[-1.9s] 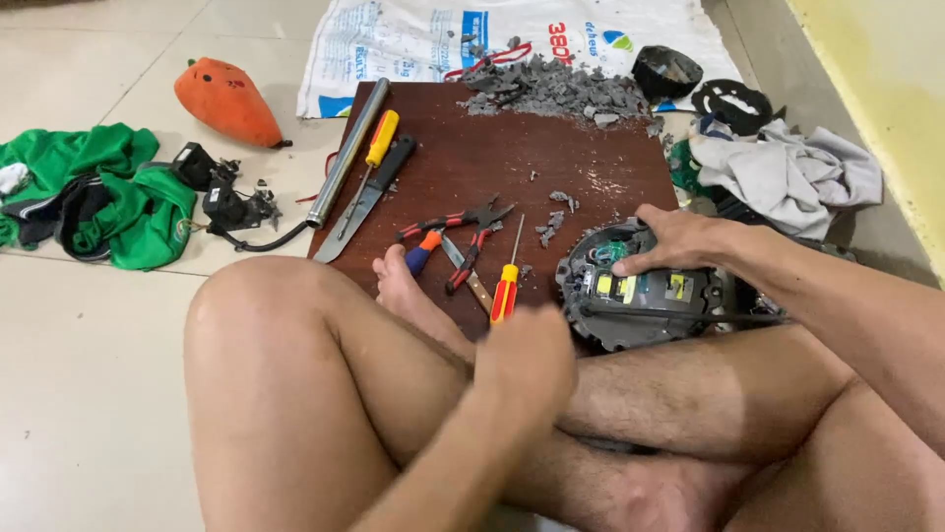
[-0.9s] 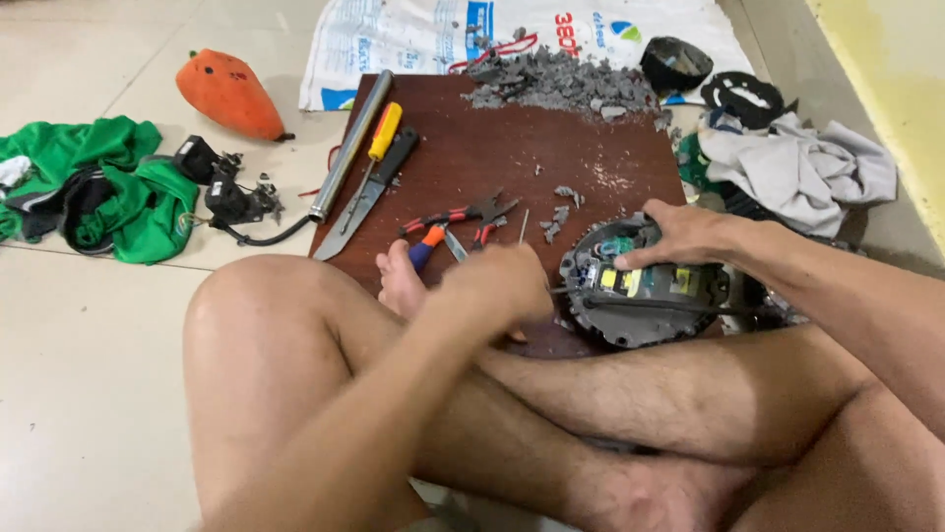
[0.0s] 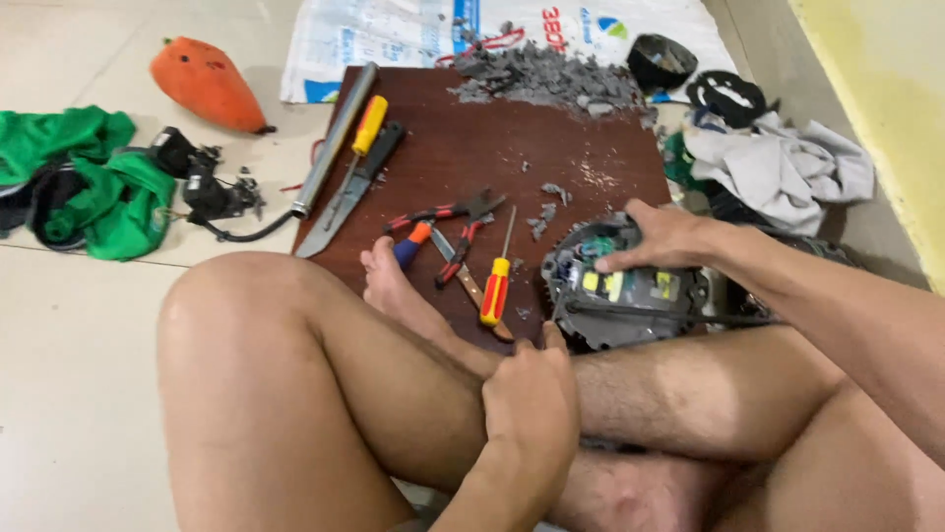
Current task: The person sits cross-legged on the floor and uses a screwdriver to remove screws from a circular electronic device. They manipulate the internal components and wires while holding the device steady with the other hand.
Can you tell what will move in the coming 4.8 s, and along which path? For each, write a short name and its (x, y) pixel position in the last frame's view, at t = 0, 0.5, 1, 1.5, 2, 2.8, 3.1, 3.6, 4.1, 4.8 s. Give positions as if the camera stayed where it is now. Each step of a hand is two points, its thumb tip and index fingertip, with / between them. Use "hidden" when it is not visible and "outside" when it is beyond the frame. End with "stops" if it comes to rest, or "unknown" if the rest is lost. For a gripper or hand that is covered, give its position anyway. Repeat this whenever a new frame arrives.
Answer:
round black electronic device with exposed circuit board: (625, 285) (625, 274) (625, 273) (626, 271) (628, 274) (635, 275) (632, 276) (636, 277) (645, 267) (655, 269)
long screwdriver with dark blue handle: (543, 322) (548, 312) (549, 313) (549, 313) (551, 314) (529, 320) (527, 322) (545, 320) (551, 311) (558, 299)
left hand: (547, 370)/(541, 327) (542, 361)/(539, 320) (543, 362)/(543, 319) (547, 368)/(543, 322) (550, 351)/(544, 324) (518, 341)/(527, 324) (509, 339)/(524, 325) (536, 338)/(541, 336) (616, 348)/(609, 345) (546, 333)/(553, 311)
right hand: (604, 272)/(637, 229) (563, 271)/(573, 249) (570, 271)/(565, 241) (559, 274)/(570, 261) (562, 266)/(574, 249) (610, 249)/(660, 194) (586, 261)/(615, 210) (589, 265)/(616, 216) (596, 255)/(635, 206) (616, 234)/(663, 196)

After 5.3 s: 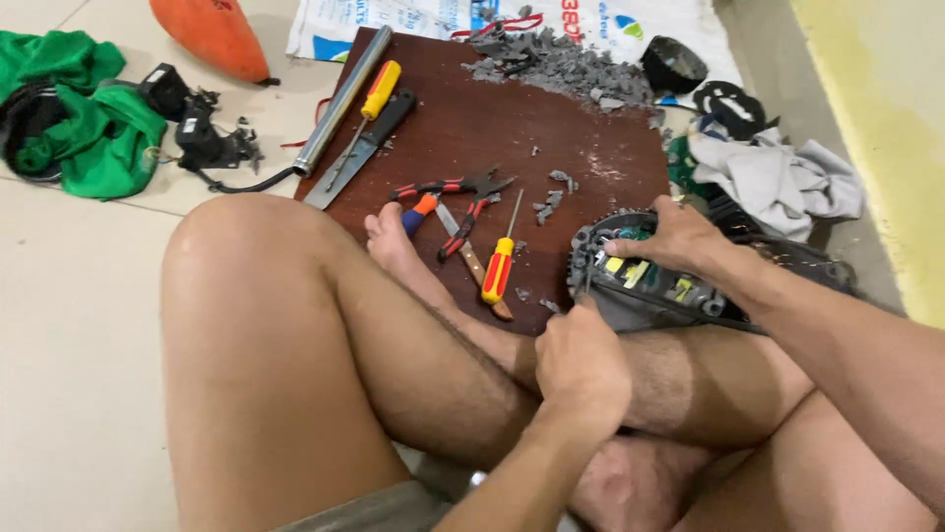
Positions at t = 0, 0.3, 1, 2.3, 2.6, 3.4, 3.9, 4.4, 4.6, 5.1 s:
long screwdriver with dark blue handle: (585, 293) (573, 297) (548, 300) (548, 309) (554, 311) (568, 314) (570, 286) (569, 267) (565, 281) (551, 299)
left hand: (589, 334)/(591, 323) (576, 314)/(577, 303) (544, 315)/(555, 297) (544, 324)/(561, 313) (585, 286)/(576, 294) (567, 326)/(568, 309) (569, 300)/(575, 299) (550, 282)/(533, 275) (545, 298)/(543, 302) (532, 309)/(551, 300)
right hand: (608, 247)/(651, 213) (606, 238)/(653, 207) (607, 249)/(641, 207) (605, 263)/(621, 217) (608, 262)/(622, 218) (613, 258)/(642, 215) (616, 254)/(642, 214) (609, 257)/(635, 214) (605, 265)/(626, 218) (605, 265)/(622, 217)

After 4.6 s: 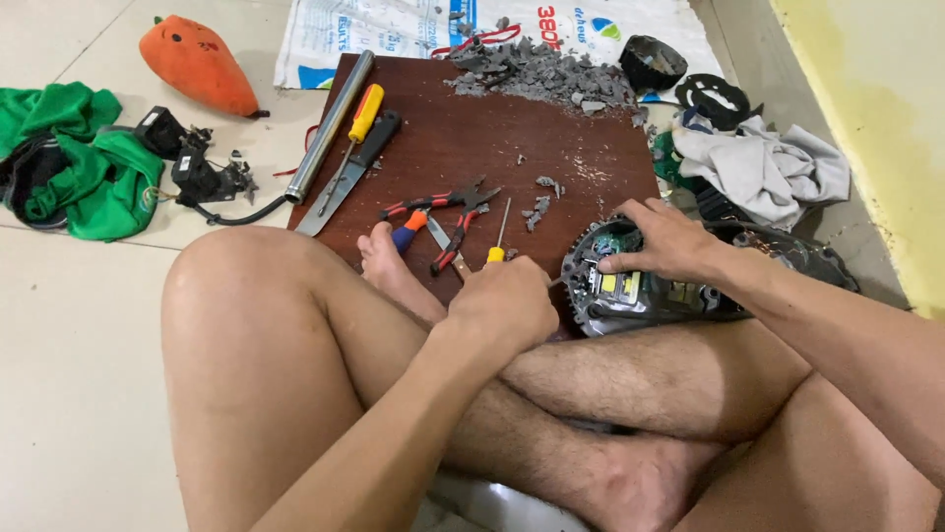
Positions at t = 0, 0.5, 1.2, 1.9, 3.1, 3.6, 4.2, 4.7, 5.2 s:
round black electronic device with exposed circuit board: (639, 281) (638, 278) (637, 275) (647, 272) (633, 282) (629, 275) (602, 260) (615, 252) (614, 256)
long screwdriver with dark blue handle: (552, 284) (540, 302) (572, 293) (600, 285) hidden (544, 299) (551, 304) (557, 307) (545, 286)
left hand: (533, 302)/(532, 306) (521, 314)/(541, 303) (557, 329)/(557, 325) (606, 310)/(587, 286) (532, 278)/(531, 293) (511, 316)/(510, 314) (565, 307)/(565, 308) (571, 351)/(544, 315) (547, 317)/(542, 296)
right hand: (597, 265)/(615, 217) (597, 265)/(611, 216) (596, 263)/(613, 216) (610, 239)/(645, 208) (583, 269)/(596, 227) (619, 241)/(661, 219) (581, 222)/(611, 184) (610, 221)/(645, 180) (624, 218)/(679, 212)

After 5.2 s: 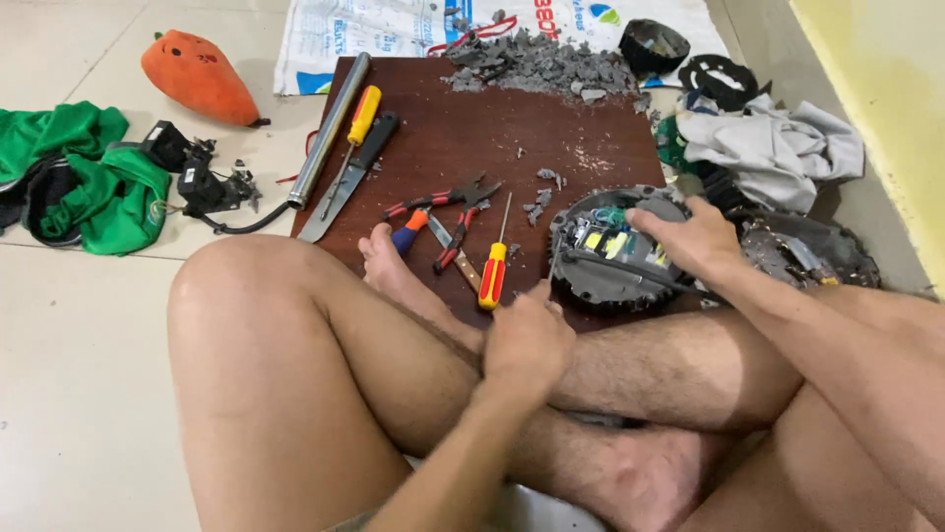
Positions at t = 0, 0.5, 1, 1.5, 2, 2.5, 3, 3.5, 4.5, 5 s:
round black electronic device with exposed circuit board: (622, 248) (621, 248) (619, 253) (622, 242) (638, 256) stops
long screwdriver with dark blue handle: (549, 281) (550, 285) (557, 286) (565, 288) (572, 290) (552, 291) stops
left hand: (551, 313)/(548, 291) (528, 289)/(513, 288) (530, 295)/(516, 292) (585, 289)/(580, 302) (573, 332)/(571, 323) (546, 300)/(556, 285) (553, 304)/(556, 288) (547, 313)/(553, 300) (540, 303)/(549, 290) (543, 299)/(544, 284)
right hand: (630, 209)/(689, 200) (602, 213)/(640, 186) (589, 220)/(629, 185) (593, 209)/(624, 172) (640, 212)/(686, 191) (635, 221)/(661, 177) (586, 254)/(582, 224) (579, 258)/(600, 247) (615, 241)/(642, 203) (617, 232)/(642, 197)

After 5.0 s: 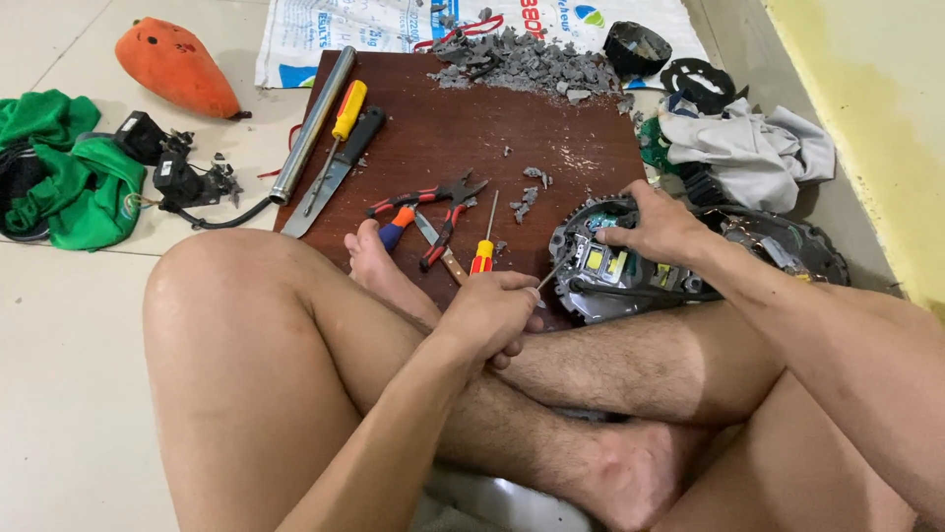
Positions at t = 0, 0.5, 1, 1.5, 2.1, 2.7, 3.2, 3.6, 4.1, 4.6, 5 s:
round black electronic device with exposed circuit board: (625, 262) (624, 263) (623, 262) (625, 258) (627, 260) (627, 260) (627, 260) (626, 257) (617, 254) (617, 156) (650, 163)
long screwdriver with dark blue handle: (539, 287) (543, 293) (548, 300) (551, 271) (547, 287) (550, 290) (547, 296) (518, 276) (481, 252) (485, 245) (491, 252)
small grey rubbery fragment: hidden hidden hidden hidden hidden (588, 215) (635, 93) (509, 89) (358, 84) stops
left hand: (528, 298)/(530, 282) (549, 313)/(552, 302) (538, 353)/(538, 329) (539, 305)/(537, 293) (549, 297)/(547, 284) (553, 306)/(553, 289) (544, 317)/(556, 298) (553, 290)/(556, 286) (480, 250)/(468, 245) (488, 259)/(490, 241) (490, 264)/(497, 247)
right hand: (601, 232)/(625, 197) (602, 238)/(623, 202) (601, 241)/(623, 200) (610, 234)/(636, 196) (600, 226)/(610, 194) (578, 233)/(588, 224) (644, 86)/(670, 83) (634, 248)/(684, 221) (630, 222)/(644, 244) (640, 184)/(650, 145) (660, 166)/(697, 143)

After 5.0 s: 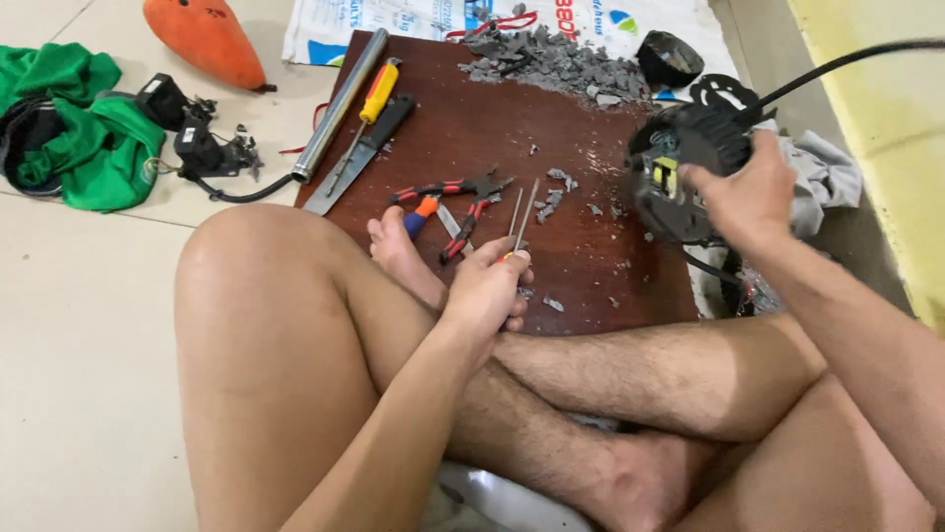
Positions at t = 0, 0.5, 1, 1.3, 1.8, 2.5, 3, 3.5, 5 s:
round black electronic device with exposed circuit board: (688, 170) (664, 248) (672, 248) (673, 248) (675, 247) (651, 254) (641, 253) (627, 255) (645, 257)
long screwdriver with dark blue handle: (518, 245) (544, 270) (550, 283) (555, 282) (559, 285) (557, 292) (555, 284) (556, 281) hidden
left hand: (518, 256)/(524, 240) (538, 291)/(539, 266) (546, 301)/(555, 280) (547, 303)/(555, 282) (554, 306)/(563, 285) (553, 306)/(565, 292) (544, 298)/(549, 287) (540, 295)/(555, 291) (607, 319)/(598, 316)
right hand: (693, 175)/(734, 155) (690, 221)/(702, 240) (684, 212)/(714, 199) (682, 215)/(714, 200) (692, 213)/(716, 203) (659, 216)/(680, 193) (646, 220)/(683, 192) (636, 226)/(667, 195) (645, 227)/(666, 200)

